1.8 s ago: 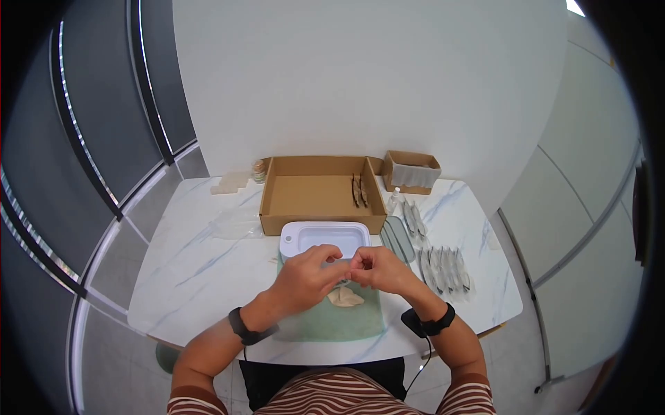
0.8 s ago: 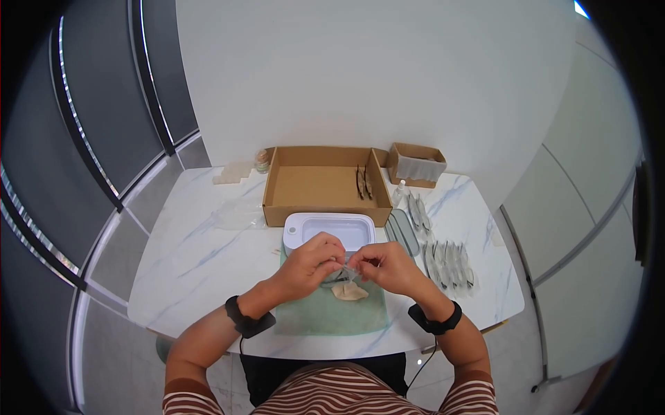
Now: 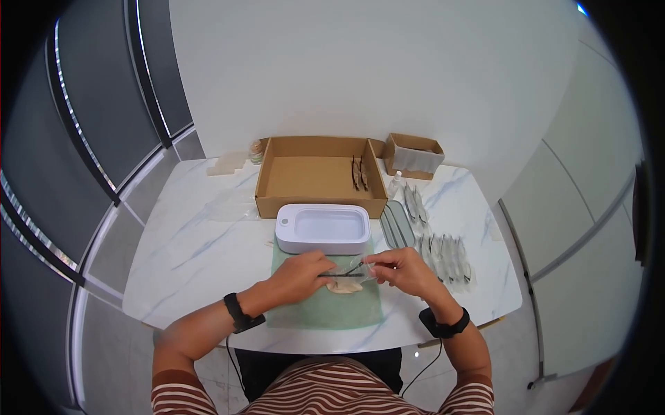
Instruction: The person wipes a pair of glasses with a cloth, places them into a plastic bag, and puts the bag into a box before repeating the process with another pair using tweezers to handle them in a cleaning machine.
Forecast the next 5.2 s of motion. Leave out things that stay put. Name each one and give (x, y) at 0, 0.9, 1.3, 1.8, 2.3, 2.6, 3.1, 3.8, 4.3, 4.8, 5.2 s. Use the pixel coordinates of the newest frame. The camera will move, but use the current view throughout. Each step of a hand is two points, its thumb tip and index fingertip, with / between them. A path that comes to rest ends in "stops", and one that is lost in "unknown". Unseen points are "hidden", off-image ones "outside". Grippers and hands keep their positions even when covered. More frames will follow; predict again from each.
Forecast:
black-framed glasses: (344, 274) (364, 247) (341, 219) (332, 224) (328, 231) stops
clear plastic bag: (346, 272) (316, 259) (260, 260) (236, 233) (215, 229) stops
long metal tweezers: (400, 239) (400, 239) (400, 239) (400, 239) (400, 239) (400, 239) (400, 239) (393, 241) (403, 209) (350, 199) (366, 203)
left hand: (329, 285)/(333, 271) (286, 273)/(287, 261) (241, 265)/(241, 255) (215, 235)/(216, 224) (208, 234)/(211, 217) (223, 231)/(223, 224) (247, 196)/(249, 203) (263, 183)/(264, 193) (297, 222)/(287, 200) (283, 231)/(280, 205) (280, 245)/(283, 221)
right hand: (374, 270)/(363, 261) (396, 222)/(395, 226) (370, 203)/(369, 207) (357, 210)/(358, 210) (362, 226)/(361, 217) (363, 243)/(363, 240) (413, 260)/(418, 251) (400, 257)/(405, 231) (436, 229)/(428, 207) (374, 215)/(374, 197) (393, 226)/(392, 206)

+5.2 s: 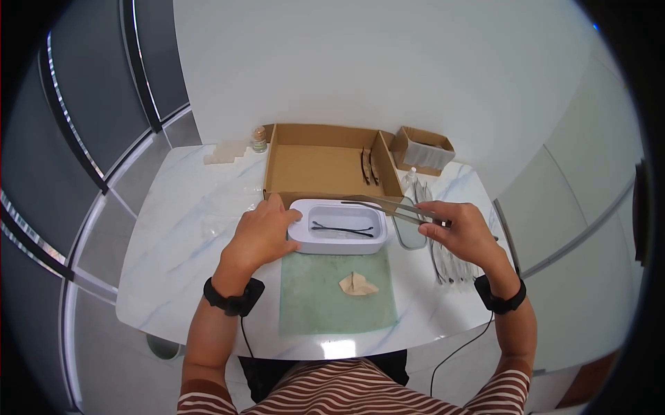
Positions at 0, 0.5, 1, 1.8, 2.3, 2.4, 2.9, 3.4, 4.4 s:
black-framed glasses: (343, 229) (343, 229) (343, 229) (341, 216) (341, 216) (341, 217) (341, 223) (341, 234) (340, 224)
long metal tweezers: (415, 213) (425, 224) (431, 231) (402, 210) (404, 211) (403, 217) (410, 215) (404, 226) (405, 224)
left hand: (294, 246)/(296, 219) (290, 248)/(293, 223) (304, 228)/(301, 198) (310, 242)/(301, 211) (312, 243)/(304, 208) stops
right hand: (422, 230)/(420, 209) (429, 239)/(429, 218) (424, 241)/(422, 223) (403, 220)/(400, 207) (405, 222)/(403, 208) (406, 229)/(402, 215) (410, 226)/(408, 212) (407, 237)/(401, 223) (405, 236)/(405, 219)

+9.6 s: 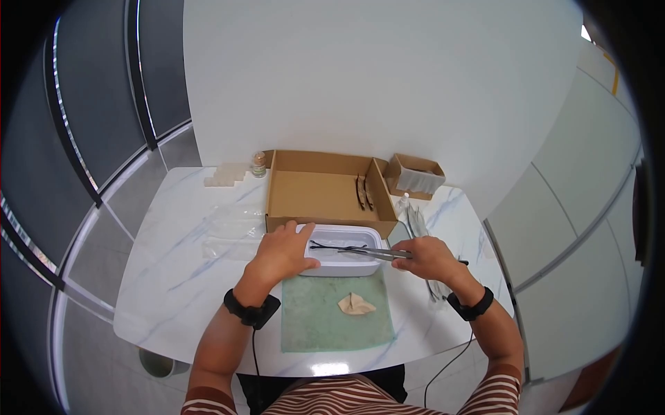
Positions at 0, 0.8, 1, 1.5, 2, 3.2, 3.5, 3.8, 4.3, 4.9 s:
black-framed glasses: (339, 247) (342, 247) (342, 247) (342, 247) (342, 247) (339, 249) (337, 251) (338, 247) (357, 216) (359, 206)
long metal tweezers: (399, 255) (428, 265) (424, 264) (399, 285) (413, 286) (398, 238) (391, 244) (394, 252) (399, 248) (393, 245)
left hand: (315, 266)/(309, 227) (299, 268)/(297, 235) (293, 260)/(287, 230) (302, 273)/(301, 241) (302, 272)/(298, 245) (291, 199)/(289, 201) (294, 199)/(292, 203) (297, 201)/(295, 205) (291, 199)/(288, 202) (292, 200)/(289, 205)
right hand: (396, 265)/(397, 254) (423, 277)/(422, 260) (421, 275)/(421, 257) (403, 300)/(398, 281) (415, 299)/(411, 279) (401, 248)/(391, 235) (392, 254)/(382, 242) (393, 262)/(386, 249) (398, 257)/(395, 244) (391, 256)/(389, 240)

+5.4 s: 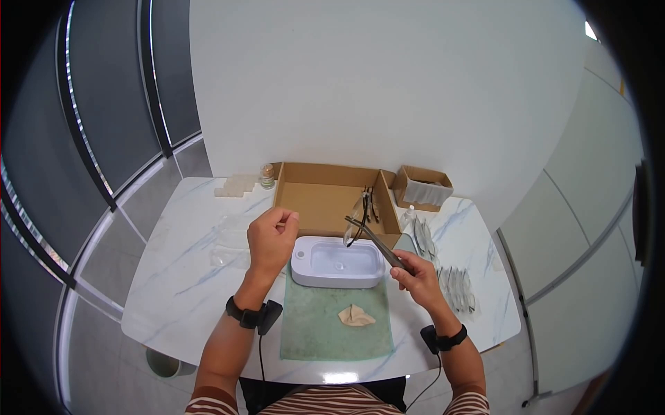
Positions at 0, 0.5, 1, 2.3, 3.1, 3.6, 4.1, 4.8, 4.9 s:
black-framed glasses: (357, 221) (358, 220) (352, 242) (333, 296) (333, 296) (333, 296) (327, 297) (322, 311) (327, 312)
long metal tweezers: (393, 259) (396, 258) (403, 266) (431, 280) (411, 278) stops
small beige cloth: (355, 315) (355, 315) (355, 315) (355, 315) (355, 315) (348, 316) (345, 309) (336, 306) (346, 304)
left hand: (294, 215)/(292, 219) (295, 215)/(293, 219) (294, 213)/(292, 217) (298, 215)/(297, 218) (301, 217)/(300, 220) (320, 255)/(317, 256) (312, 303)/(308, 297) (313, 317)/(308, 313) (312, 322)/(308, 317)
right hand: (390, 271)/(389, 254) (393, 270)/(392, 254) (406, 276)/(404, 259) (425, 288)/(430, 270) (404, 278)/(413, 271) (361, 319)/(358, 312) (356, 317)/(354, 310) (352, 309)/(350, 309) (361, 307)/(360, 306)

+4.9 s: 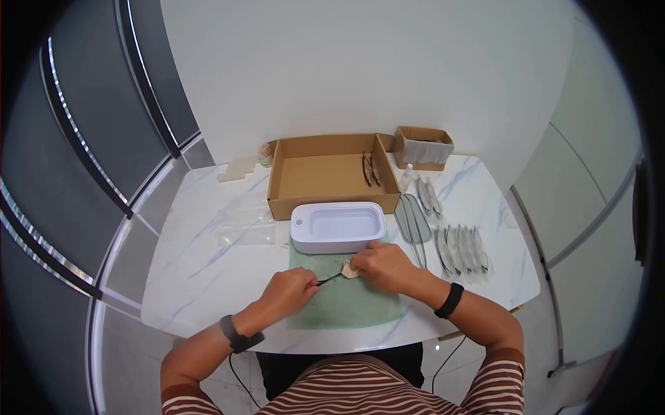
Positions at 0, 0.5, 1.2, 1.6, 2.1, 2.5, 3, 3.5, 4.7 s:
black-framed glasses: (329, 278) (333, 289) (344, 282) (350, 283) (340, 289) (346, 283) (356, 279) (353, 288) (376, 261)
small beige cloth: (350, 270) (367, 261) (356, 282) (382, 274) (359, 283) (372, 276) (382, 275) (392, 293) (378, 274)
left hand: (315, 290)/(311, 285) (332, 275)/(342, 271) (336, 287)/(332, 283) (331, 289)/(327, 286) (326, 293)/(331, 289) (321, 294)/(323, 291) (326, 299)/(329, 292) (320, 296)/(324, 292) (365, 272)/(373, 262)
right hand: (364, 270)/(363, 270) (378, 269)/(377, 262) (367, 287)/(362, 282) (392, 280)/(389, 275) (363, 282)/(358, 278) (369, 269)/(368, 263) (379, 262)/(377, 259) (384, 284)/(380, 281) (394, 279)/(385, 272)

